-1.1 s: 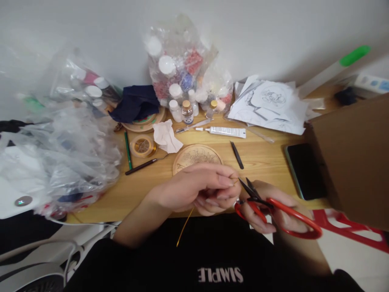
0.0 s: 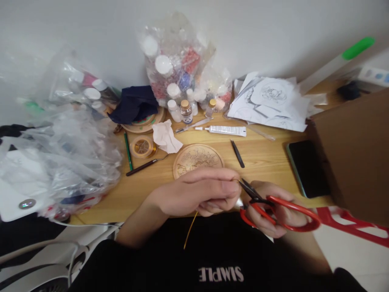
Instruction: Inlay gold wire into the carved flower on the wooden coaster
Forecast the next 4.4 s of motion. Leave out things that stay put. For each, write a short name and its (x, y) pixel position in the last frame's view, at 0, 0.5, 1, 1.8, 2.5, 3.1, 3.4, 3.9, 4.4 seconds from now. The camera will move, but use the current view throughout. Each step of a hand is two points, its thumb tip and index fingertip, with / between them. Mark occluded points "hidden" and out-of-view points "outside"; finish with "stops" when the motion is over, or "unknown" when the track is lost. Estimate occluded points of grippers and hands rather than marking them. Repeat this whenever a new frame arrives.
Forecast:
red-handled scissors: (264, 204) (259, 200) (255, 193) (263, 168) stops
piece of gold wire: (193, 222) (190, 219) (186, 216) (196, 209) (210, 221) (206, 258) (204, 277) (205, 282) (192, 178)
left hand: (244, 186)/(222, 202) (241, 174)/(213, 191) (240, 167)/(208, 182) (234, 164)/(221, 182) (250, 176)/(251, 190) (247, 210)/(237, 223) (249, 230)/(245, 240) (248, 239)/(244, 245) (190, 181)/(192, 189)
right hand: (284, 213)/(273, 229) (280, 211)/(272, 225) (273, 203)/(267, 220) (252, 165)/(259, 187) (269, 166)/(266, 163) (250, 210)/(250, 214) (250, 229)/(250, 232) (255, 244)/(254, 247) (195, 180)/(193, 182)

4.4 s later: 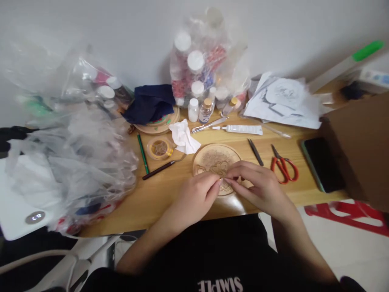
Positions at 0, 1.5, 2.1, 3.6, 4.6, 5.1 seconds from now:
piece of gold wire: (222, 178) (217, 252) hidden hidden hidden hidden
white glue tube: (244, 129) (244, 129) (239, 128) (272, 233) (285, 186) (272, 181)
left hand: (220, 181)/(221, 190) (228, 206)/(227, 211) (215, 184)/(218, 191) (248, 247)/(240, 247) (213, 160)/(205, 175) (210, 161)/(200, 174)
right hand: (229, 181)/(227, 182) (267, 177)/(261, 170) (240, 132)/(238, 128) (299, 234)/(261, 222) (316, 179)/(283, 182) (292, 173)/(269, 177)

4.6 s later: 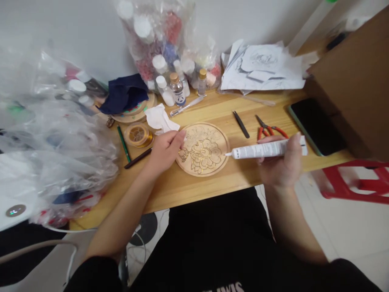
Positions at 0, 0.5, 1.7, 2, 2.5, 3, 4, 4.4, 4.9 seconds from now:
white glue tube: (267, 149) (244, 143) (233, 147) (233, 148) (232, 148) (232, 149) (234, 150) (235, 149) (238, 150)
right hand: (294, 130)/(264, 144) (268, 130)/(248, 142) (255, 136)/(239, 145) (253, 137)/(238, 146) (253, 137)/(239, 147) (255, 137)/(238, 147) (258, 137)/(241, 148) (261, 137)/(240, 148) (265, 138)/(243, 149)

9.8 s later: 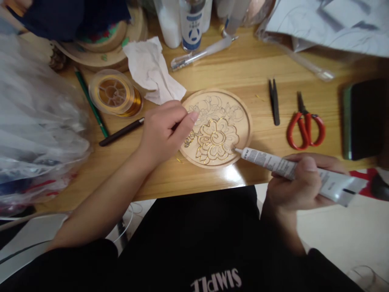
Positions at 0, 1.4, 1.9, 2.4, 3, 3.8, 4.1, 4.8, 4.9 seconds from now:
white glue tube: hidden hidden (297, 172) (296, 170) (296, 167) (297, 166) (297, 165) (296, 162) (296, 162)

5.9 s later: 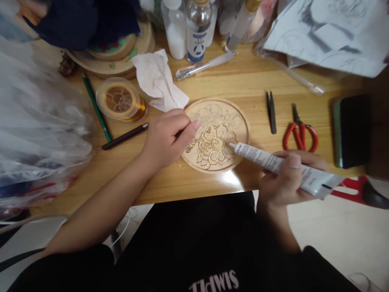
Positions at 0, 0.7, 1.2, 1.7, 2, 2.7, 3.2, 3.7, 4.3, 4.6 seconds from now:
white glue tube: (286, 166) (285, 166) (288, 166) (289, 165) (293, 168) (291, 167) (284, 164) (283, 164) (309, 148) (320, 158)
left hand: (198, 121)/(181, 142) (199, 121)/(181, 142) (198, 122)/(180, 142) (197, 121)/(180, 142) (197, 122)/(181, 142) (199, 122)/(182, 143) (198, 121)/(180, 142) (197, 122)/(181, 143) (190, 118)/(177, 132) (196, 121)/(187, 131)
right hand: (290, 157)/(278, 159) (290, 153)/(276, 157) (294, 154)/(280, 158) (293, 154)/(279, 156) (298, 156)/(284, 159) (298, 154)/(283, 157) (290, 153)/(279, 155) (290, 154)/(278, 156) (343, 140)/(310, 154) (356, 156)/(316, 168)

